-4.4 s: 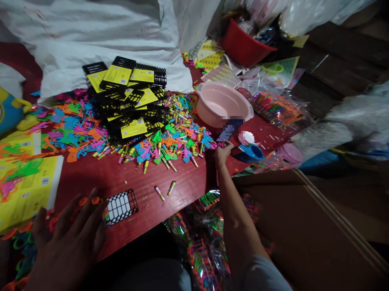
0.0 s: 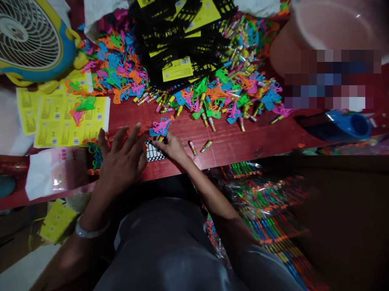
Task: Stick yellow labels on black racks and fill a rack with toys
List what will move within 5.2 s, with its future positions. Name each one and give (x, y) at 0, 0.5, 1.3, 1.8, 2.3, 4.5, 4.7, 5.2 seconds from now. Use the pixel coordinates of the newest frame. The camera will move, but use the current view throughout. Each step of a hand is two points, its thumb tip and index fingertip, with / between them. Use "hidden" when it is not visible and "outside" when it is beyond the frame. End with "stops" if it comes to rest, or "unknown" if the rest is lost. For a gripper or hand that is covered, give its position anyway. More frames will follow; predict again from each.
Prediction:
right hand: (152, 142)/(156, 141) (152, 142)/(156, 141) (152, 142)/(156, 140) (151, 142)/(156, 139) (281, 92)/(284, 92) (281, 98)/(291, 88) (180, 135)/(174, 129) (177, 136)/(173, 134)

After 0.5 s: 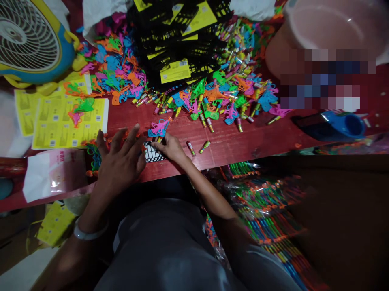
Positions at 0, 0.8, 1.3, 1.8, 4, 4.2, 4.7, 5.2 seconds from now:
blue and pink plastic toy with yellow stem: (159, 129) (158, 128) (159, 127) (162, 131) (162, 131) (162, 131) (162, 136) (160, 145)
right hand: (151, 143)/(155, 142) (151, 143)/(154, 141) (149, 143)/(155, 140) (277, 94)/(280, 93) (277, 99)/(287, 89) (179, 136)/(173, 131) (175, 137)/(171, 135) (151, 158)/(152, 158)

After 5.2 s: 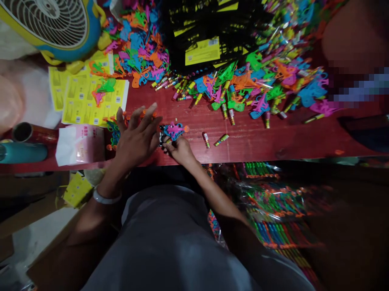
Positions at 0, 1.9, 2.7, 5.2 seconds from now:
green and orange plastic toy: (219, 99) (219, 99) hidden (159, 133)
left hand: (158, 132)/(164, 120) (168, 134)/(167, 117) (159, 136)/(165, 126) (164, 138)/(159, 113)

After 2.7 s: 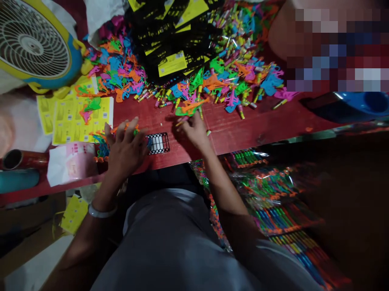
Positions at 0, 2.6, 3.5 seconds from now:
left hand: (145, 141)/(149, 132) (150, 142)/(142, 121) (151, 143)/(149, 116)

